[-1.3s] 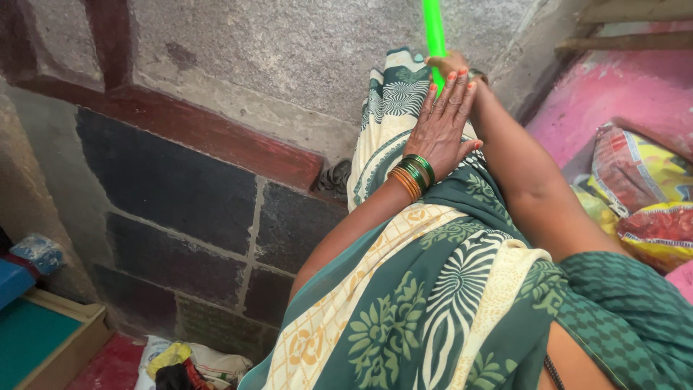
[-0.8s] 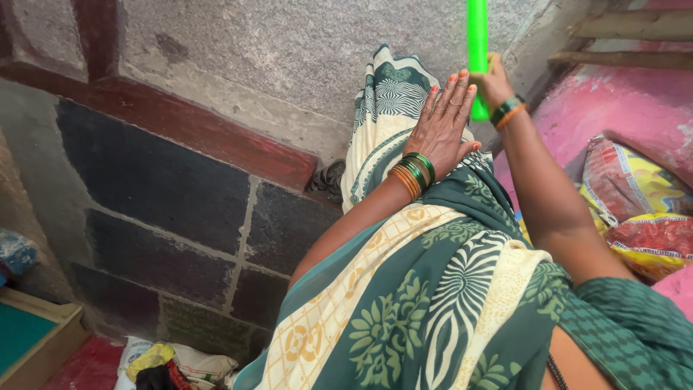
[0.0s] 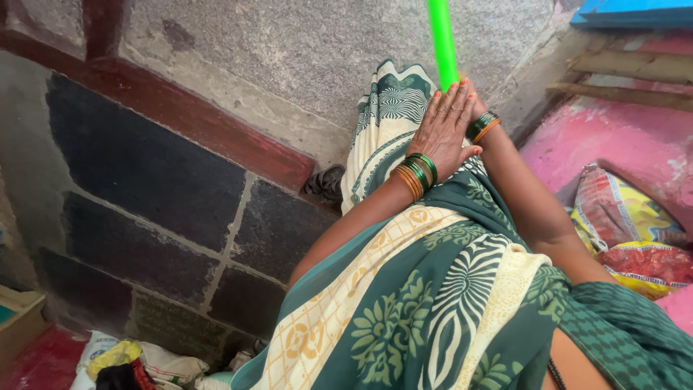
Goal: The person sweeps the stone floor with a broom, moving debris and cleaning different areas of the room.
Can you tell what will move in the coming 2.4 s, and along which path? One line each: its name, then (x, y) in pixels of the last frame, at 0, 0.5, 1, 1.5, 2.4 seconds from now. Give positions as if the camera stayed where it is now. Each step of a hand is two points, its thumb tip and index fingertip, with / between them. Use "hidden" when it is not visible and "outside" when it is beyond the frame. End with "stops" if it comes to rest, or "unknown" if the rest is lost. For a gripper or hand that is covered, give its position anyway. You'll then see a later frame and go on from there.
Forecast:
broom with green handle: (442, 37) (448, 34) (436, 40) (555, 7) outside
left hand: (480, 148)/(472, 91) (479, 146)/(465, 92) (485, 141)/(473, 86) (504, 118)/(487, 59) (592, 64)/outside
right hand: (444, 86)/(443, 84) (433, 82)/(431, 81) (448, 94)/(441, 90) (511, 58)/(510, 58) (567, 44)/(575, 37)

